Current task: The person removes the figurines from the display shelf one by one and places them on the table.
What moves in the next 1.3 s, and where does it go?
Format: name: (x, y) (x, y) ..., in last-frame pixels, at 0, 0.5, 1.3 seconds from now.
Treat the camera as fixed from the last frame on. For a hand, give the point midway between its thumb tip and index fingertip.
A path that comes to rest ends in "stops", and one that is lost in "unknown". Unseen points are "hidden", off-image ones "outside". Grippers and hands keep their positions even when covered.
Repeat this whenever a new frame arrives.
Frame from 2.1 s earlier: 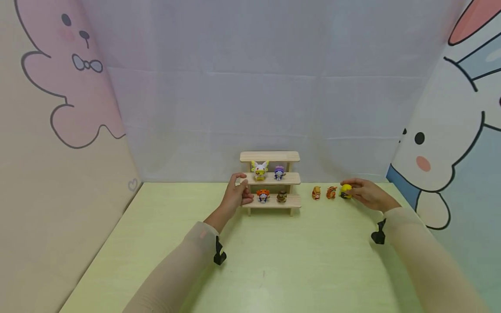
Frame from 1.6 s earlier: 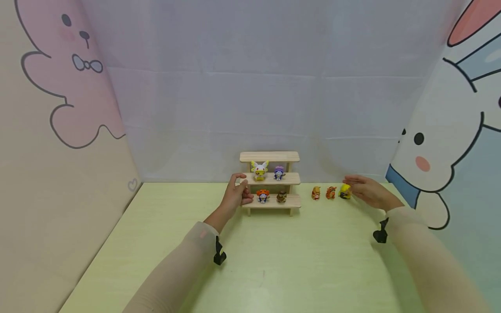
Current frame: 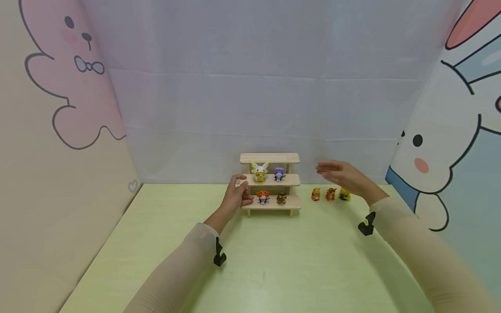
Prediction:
right hand: (319, 169) (303, 173) (288, 174)

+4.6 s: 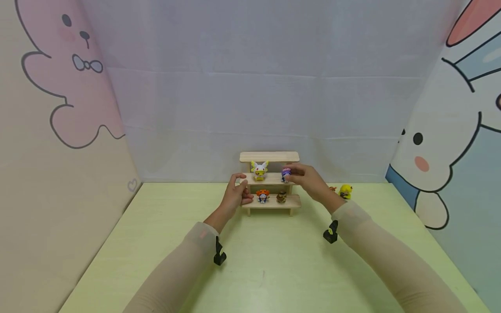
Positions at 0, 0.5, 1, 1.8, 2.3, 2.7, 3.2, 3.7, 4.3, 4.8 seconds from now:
purple figurine: (286, 175) (294, 177) (303, 179) (312, 190) (315, 197) (317, 202) stops
right hand: (284, 172) (291, 174) (299, 177) (309, 188) (313, 196) (314, 201) (314, 203) (314, 202) (317, 197) (316, 189)

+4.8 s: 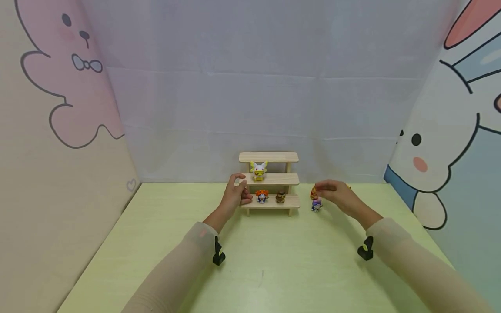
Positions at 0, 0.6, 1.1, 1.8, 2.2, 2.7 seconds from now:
right hand: (316, 189) (304, 180) (297, 176) (279, 172) (271, 171) (263, 171)

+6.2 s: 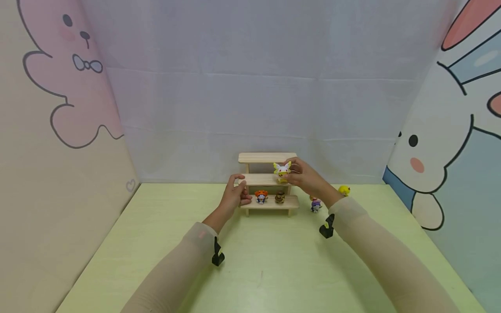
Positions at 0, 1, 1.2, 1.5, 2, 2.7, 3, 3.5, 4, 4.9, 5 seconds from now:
white and yellow big-eared figurine: (282, 172) (307, 179) (311, 180) (318, 183) (329, 190) (335, 201) stops
right hand: (282, 170) (308, 177) (311, 179) (318, 182) (330, 189) (334, 200) (334, 202) (333, 203) (333, 202) (337, 196) (338, 195)

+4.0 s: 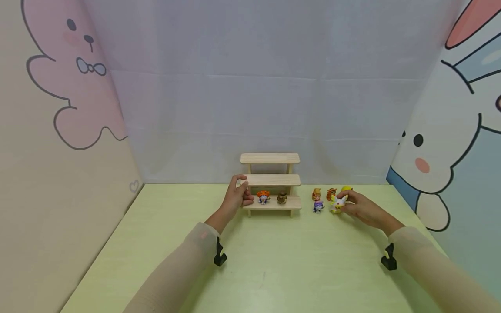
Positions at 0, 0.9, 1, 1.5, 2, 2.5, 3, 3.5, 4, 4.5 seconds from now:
right hand: (336, 203) (341, 197) (341, 196) (342, 188) (337, 182) (325, 182) (314, 187) (306, 193) (298, 198) (292, 199)

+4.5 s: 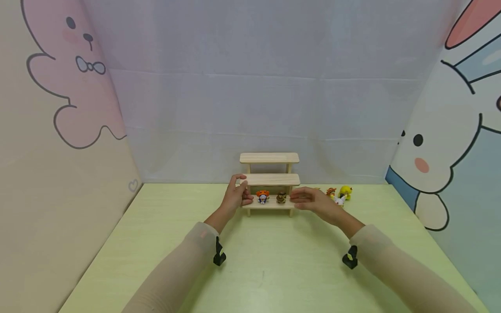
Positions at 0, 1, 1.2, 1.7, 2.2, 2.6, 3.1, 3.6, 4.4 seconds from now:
dark brown figurine: (281, 198) (281, 198) (281, 198) (281, 198) (281, 198) (281, 198) (285, 199) (300, 197) (330, 195)
right hand: (291, 199) (283, 195) (282, 194) (280, 195) (280, 196) (280, 195) (284, 197) (299, 194) (329, 192)

